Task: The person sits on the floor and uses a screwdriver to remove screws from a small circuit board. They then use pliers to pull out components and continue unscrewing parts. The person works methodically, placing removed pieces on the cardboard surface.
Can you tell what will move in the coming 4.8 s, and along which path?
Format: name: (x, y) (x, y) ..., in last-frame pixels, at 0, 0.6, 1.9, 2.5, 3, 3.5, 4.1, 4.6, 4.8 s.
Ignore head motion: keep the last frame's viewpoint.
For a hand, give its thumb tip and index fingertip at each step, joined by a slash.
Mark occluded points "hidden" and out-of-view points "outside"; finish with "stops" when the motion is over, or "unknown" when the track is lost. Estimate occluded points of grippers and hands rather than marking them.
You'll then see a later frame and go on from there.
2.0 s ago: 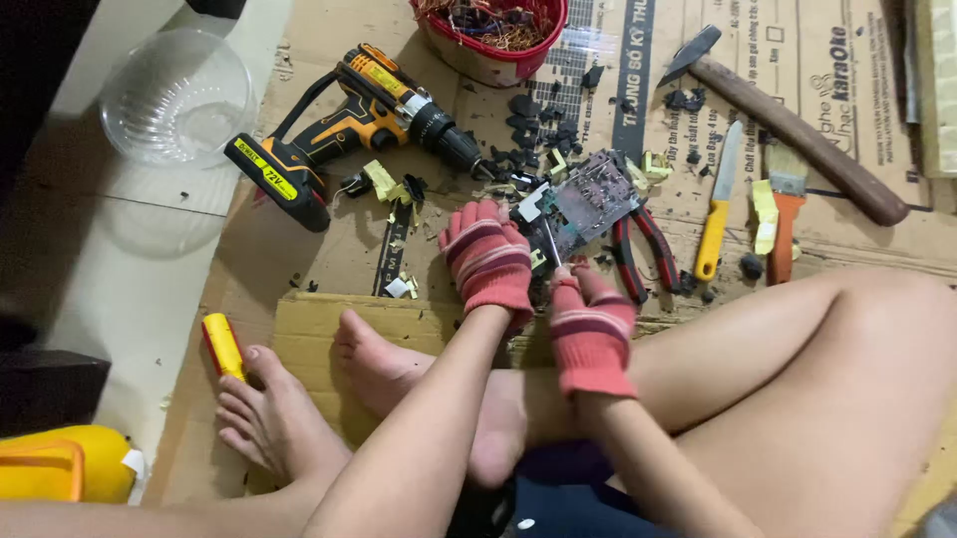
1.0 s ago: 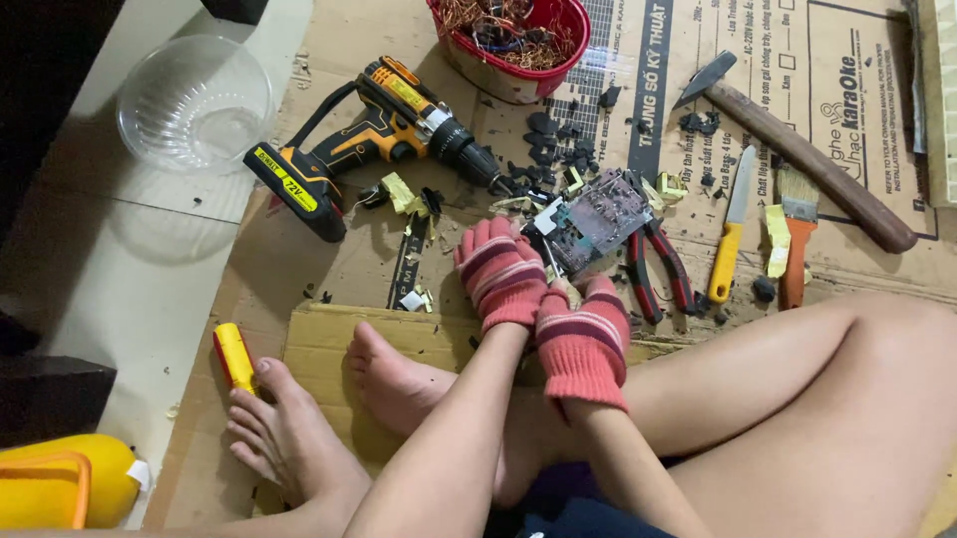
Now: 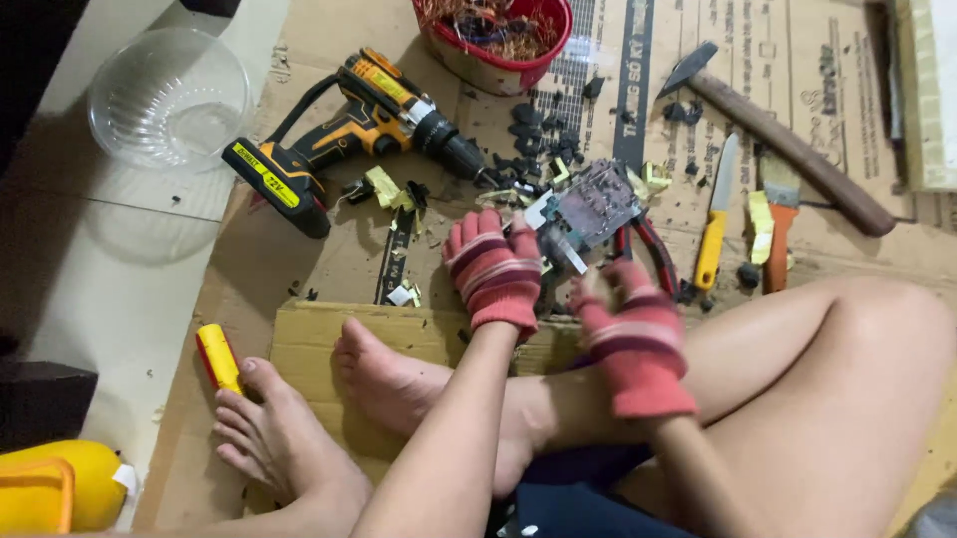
small circuit board: (583, 214) (585, 212) (563, 193) (562, 192) (548, 176) (581, 204) (575, 194) stops
screwdriver with translucent amber handle: (589, 279) (631, 290) (595, 258) (599, 257) (592, 241) (617, 253) (622, 236) stops
left hand: (519, 227)/(501, 227) (550, 291)/(512, 218) (527, 233)/(501, 209) (519, 229)/(494, 202) (511, 228)/(485, 198) (547, 243)/(513, 205) (560, 244)/(524, 207) stops
right hand: (580, 288)/(592, 276) (634, 305)/(637, 281) (590, 271)/(595, 252) (592, 271)/(595, 250) (579, 249)/(577, 235) (598, 268)/(606, 240) (600, 255)/(608, 236) (604, 256)/(605, 238) (607, 260)/(605, 238)

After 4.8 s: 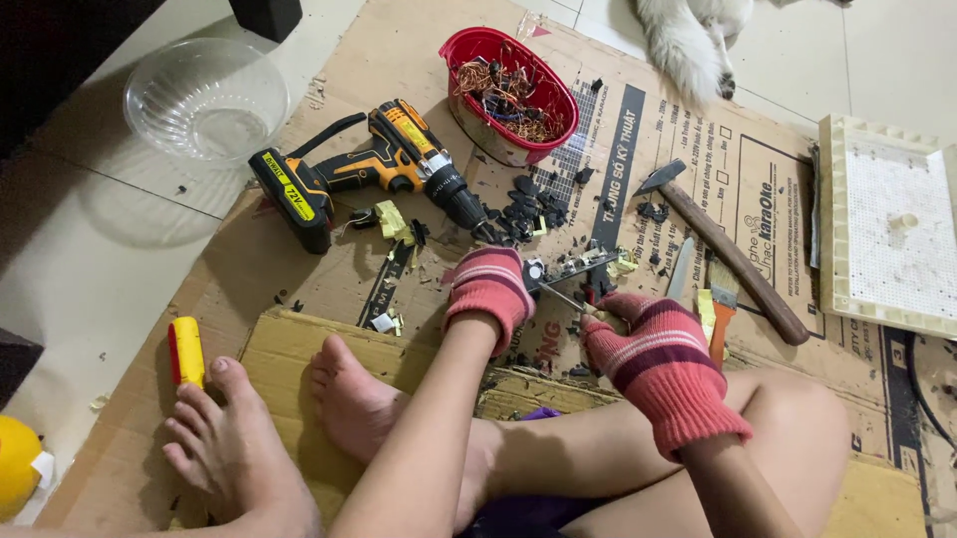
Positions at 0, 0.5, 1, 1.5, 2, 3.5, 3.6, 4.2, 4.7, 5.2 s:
small circuit board: (565, 269) (567, 269) (568, 270) (568, 271) (575, 273) (539, 272) stops
screwdriver with translucent amber handle: (597, 314) (583, 329) (584, 325) (586, 328) hidden (609, 350) stops
left hand: (549, 309)/(520, 270) (546, 316)/(521, 275) (544, 326)/(522, 284) (542, 326)/(520, 283) (545, 331)/(524, 291) (530, 311)/(507, 271) (530, 313)/(507, 272) (529, 307)/(505, 270) (527, 302)/(504, 266) (528, 294)/(504, 260)
right hand: (589, 332)/(587, 312) (576, 347)/(579, 314) (581, 334)/(587, 311) (581, 338)/(575, 319) (558, 310)/(554, 311) (540, 283)/(542, 254) (536, 282)/(533, 256) (541, 257)/(537, 250) (533, 248)/(526, 243) (500, 232)/(510, 232)

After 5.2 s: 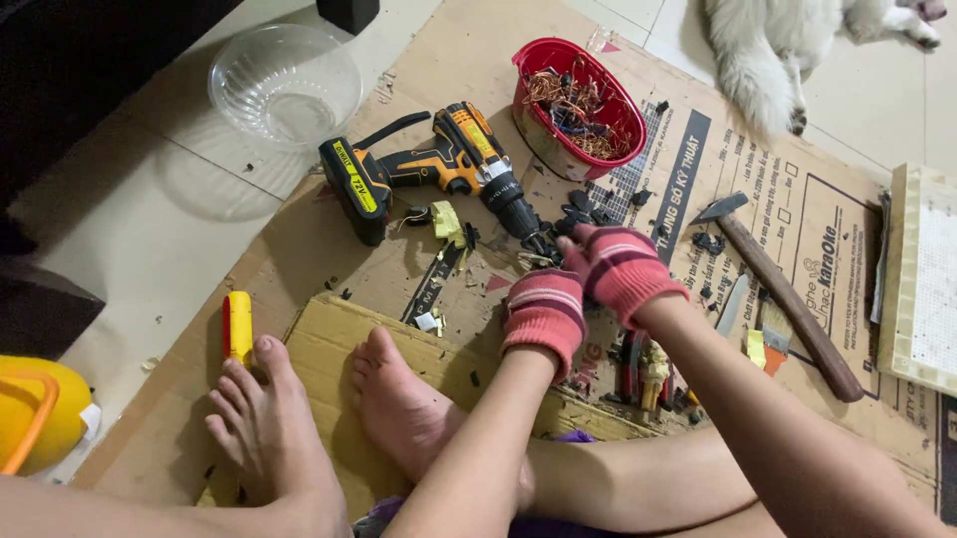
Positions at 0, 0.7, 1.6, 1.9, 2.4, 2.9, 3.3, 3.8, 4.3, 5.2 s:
left hand: (576, 313)/(554, 275) (575, 298)/(553, 261) (581, 328)/(560, 290) (584, 322)/(565, 285) (584, 325)/(564, 288) (582, 323)/(562, 287) (579, 321)/(560, 286) (579, 322)/(562, 288) (579, 318)/(561, 285) (576, 327)/(558, 295)
right hand: (557, 246)/(565, 247) (560, 203)/(567, 210) (575, 270)/(587, 271) (587, 278)/(609, 282) (582, 285)/(600, 297) (580, 261)/(595, 282) (574, 256)/(588, 283) (581, 285)/(597, 300) (575, 253)/(590, 278) (562, 223)/(578, 258)

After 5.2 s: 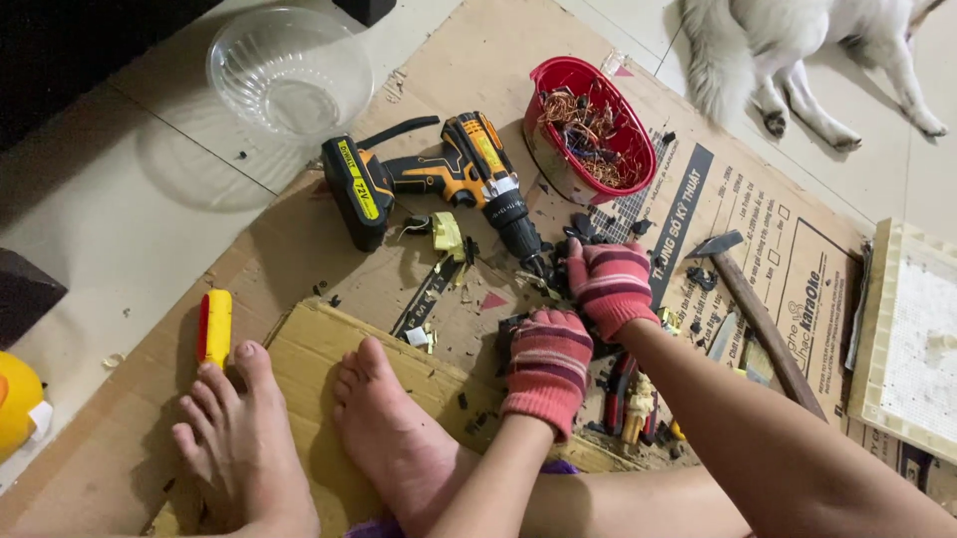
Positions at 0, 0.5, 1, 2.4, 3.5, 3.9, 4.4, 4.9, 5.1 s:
left hand: (566, 350)/(551, 316) (568, 351)/(555, 317) (569, 348)/(555, 315) (578, 368)/(558, 325) (564, 332)/(558, 320) (562, 331)/(558, 326) (565, 331)/(557, 321) (564, 318)/(557, 308) (564, 316)/(556, 304)
right hand: (565, 247)/(577, 283) (569, 277)/(587, 304) (557, 314)/(597, 295) (563, 296)/(568, 285) (600, 297)/(594, 277) (545, 283)/(574, 301) (564, 303)/(585, 320) (557, 285)/(571, 312) (567, 276)/(568, 307)

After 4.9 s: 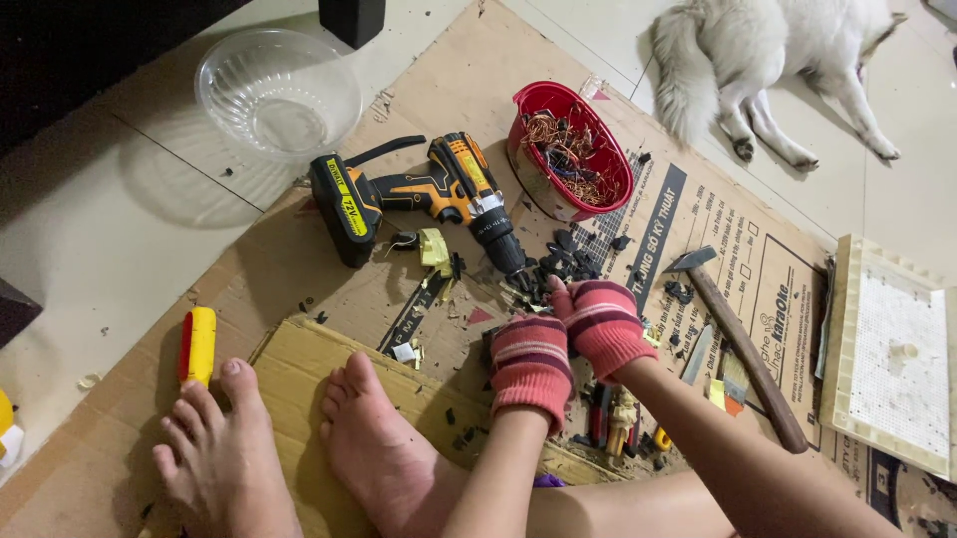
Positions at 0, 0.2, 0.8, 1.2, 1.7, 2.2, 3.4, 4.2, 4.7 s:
small circuit board: (570, 338) (569, 335) (561, 329) (559, 311) (563, 303) (570, 321) (566, 441) stops
left hand: (550, 332)/(543, 323) (550, 330)/(541, 318) (543, 318)/(531, 301) (539, 302)/(526, 281) (539, 304)/(524, 276) (548, 326)/(530, 292) (624, 348)/(630, 357) (575, 301)/(589, 308) (611, 333)/(595, 327)
right hand: (543, 300)/(556, 326) (553, 290)/(554, 321) (547, 284)/(545, 290) (555, 266)/(549, 295) (561, 259)/(557, 296) (558, 297)/(555, 296) (628, 361)/(625, 354) (652, 331)/(639, 331) (645, 332)/(644, 330)

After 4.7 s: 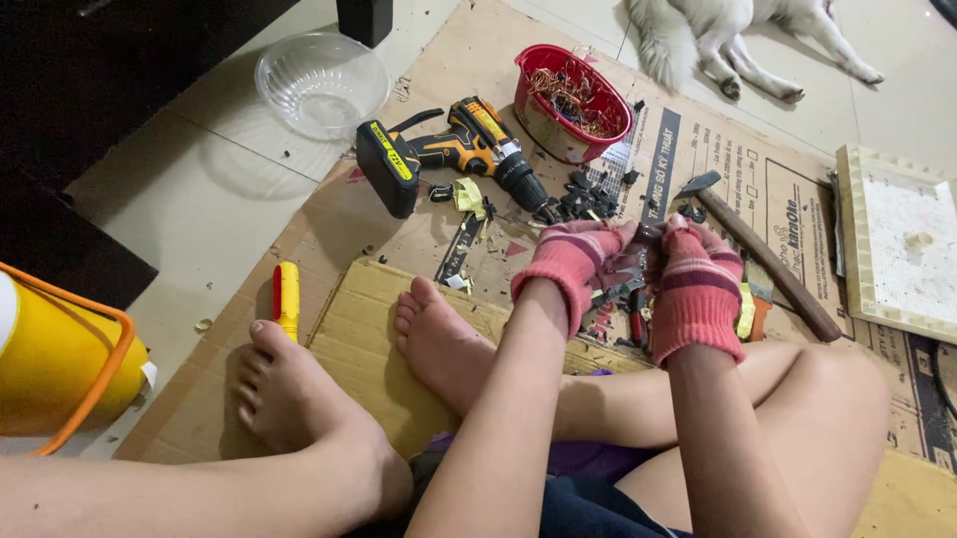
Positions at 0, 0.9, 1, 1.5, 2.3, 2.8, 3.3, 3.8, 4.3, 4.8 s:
dark cylindrical capacitor: (648, 235) (638, 239) (636, 238) (563, 221) (527, 215) (543, 271) (534, 272) (526, 272) (519, 273) (548, 272)
left hand: (638, 225)/(622, 228) (639, 232)/(637, 232) (624, 229)/(623, 230) (537, 218)/(541, 224) (523, 216)/(526, 207) (547, 273)/(550, 263) (523, 284)/(513, 281) (537, 289)/(523, 285) (520, 255)/(496, 254) (556, 248)/(551, 251)
right hand: (667, 215)/(666, 221) (653, 233)/(649, 236) (650, 233)/(648, 237) (629, 295)/(650, 303) (640, 301)/(672, 305) (655, 300)/(667, 302) (653, 303)/(676, 313) (663, 292)/(666, 296) (668, 291)/(670, 291) (671, 278)/(672, 273)

